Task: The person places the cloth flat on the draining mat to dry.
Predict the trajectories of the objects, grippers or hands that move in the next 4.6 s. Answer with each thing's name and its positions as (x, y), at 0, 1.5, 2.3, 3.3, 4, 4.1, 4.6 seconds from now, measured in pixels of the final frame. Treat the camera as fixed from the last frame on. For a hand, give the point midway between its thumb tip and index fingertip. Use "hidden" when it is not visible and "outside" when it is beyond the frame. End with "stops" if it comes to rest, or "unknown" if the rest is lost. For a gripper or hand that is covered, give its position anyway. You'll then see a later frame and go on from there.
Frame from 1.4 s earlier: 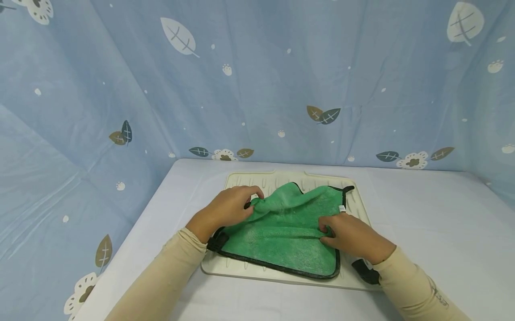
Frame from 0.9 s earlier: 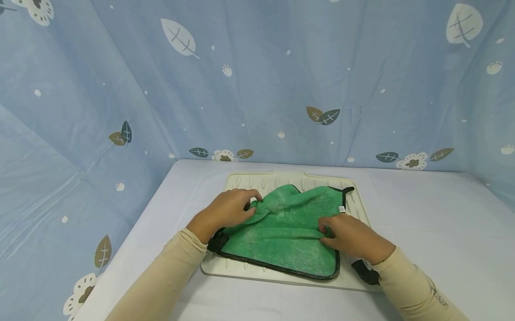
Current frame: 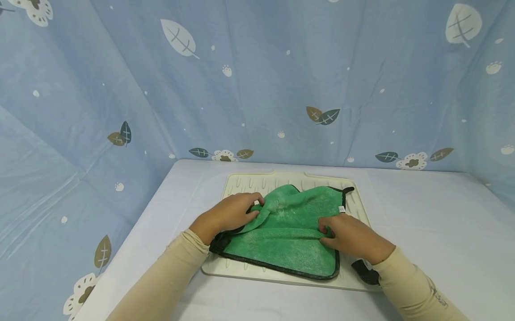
left hand: (260, 211) (255, 209) (257, 196) (247, 203) (252, 202) (252, 202) (256, 195)

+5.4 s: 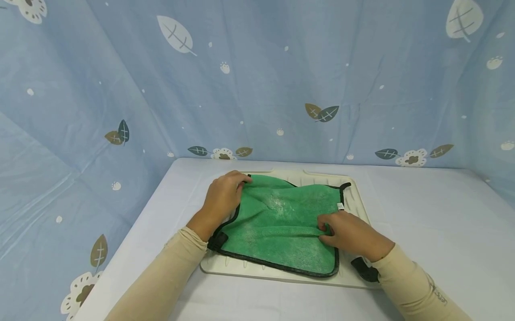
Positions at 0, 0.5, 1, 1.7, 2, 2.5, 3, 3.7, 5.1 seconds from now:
left hand: (246, 185) (242, 185) (242, 195) (245, 203) (245, 203) (246, 204) (248, 203) (247, 197) (242, 192)
right hand: (321, 239) (320, 240) (321, 240) (318, 233) (324, 214) (334, 204) (333, 207) (330, 201) (305, 217)

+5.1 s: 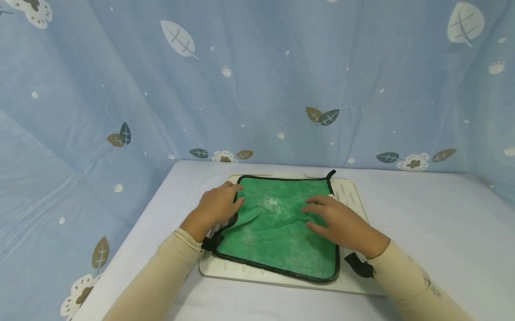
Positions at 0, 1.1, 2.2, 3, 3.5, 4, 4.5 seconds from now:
left hand: (242, 195) (246, 204) (245, 204) (245, 204) (247, 209) (250, 257) (251, 273)
right hand: (304, 221) (289, 277) (308, 284) (312, 286) (297, 270) (303, 246) (306, 235)

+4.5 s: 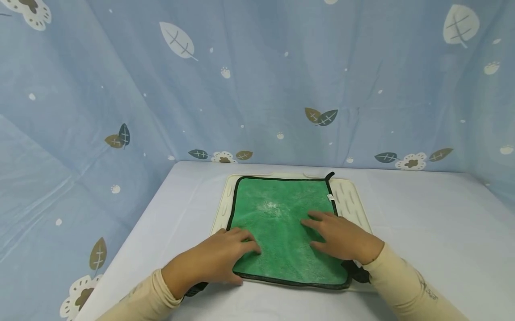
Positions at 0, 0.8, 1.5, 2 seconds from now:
left hand: (251, 272) (244, 275) (243, 282) (244, 284)

